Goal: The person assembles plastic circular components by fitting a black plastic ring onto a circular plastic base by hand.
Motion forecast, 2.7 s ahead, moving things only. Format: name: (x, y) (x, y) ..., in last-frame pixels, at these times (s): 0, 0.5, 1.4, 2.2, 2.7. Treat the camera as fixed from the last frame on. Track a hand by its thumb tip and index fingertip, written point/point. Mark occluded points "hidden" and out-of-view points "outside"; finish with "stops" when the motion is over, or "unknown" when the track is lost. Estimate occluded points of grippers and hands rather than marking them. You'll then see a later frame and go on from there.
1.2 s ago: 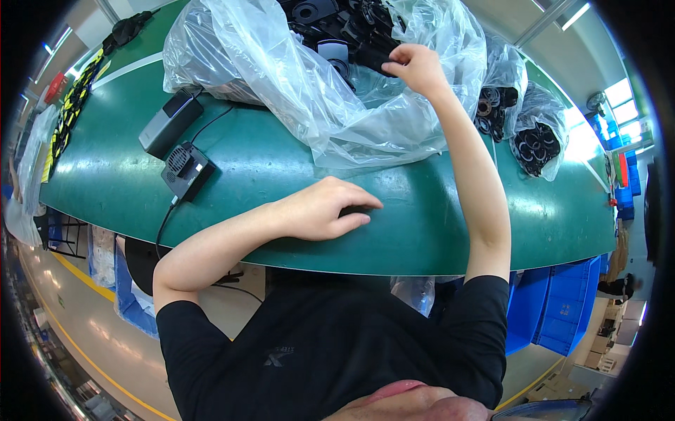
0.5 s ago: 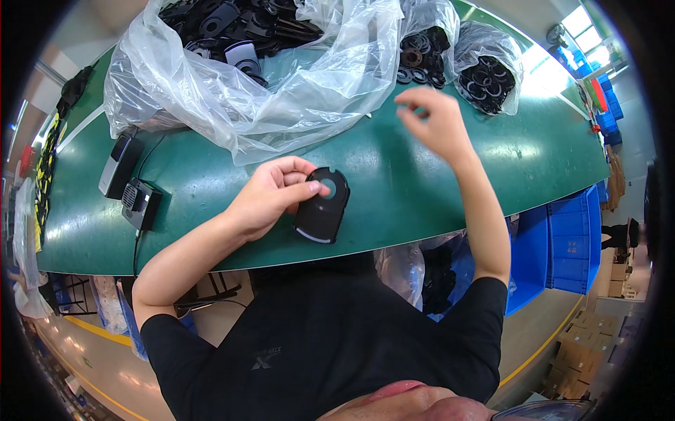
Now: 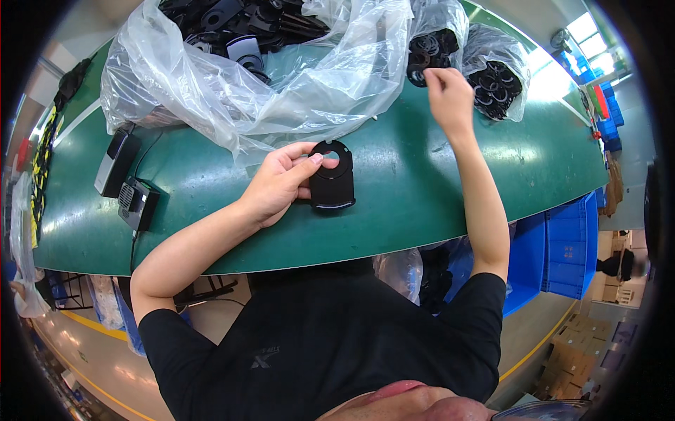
flat black plastic ring: (419, 76) (337, 158) (329, 164) (329, 164) (335, 163)
thin black plastic ring: hidden hidden hidden (496, 87) (383, 176)
right hand: (427, 74)/(427, 74) (353, 149)/(353, 149) (452, 98)/(454, 92) (497, 89)/(496, 83) (390, 167)/(375, 162)

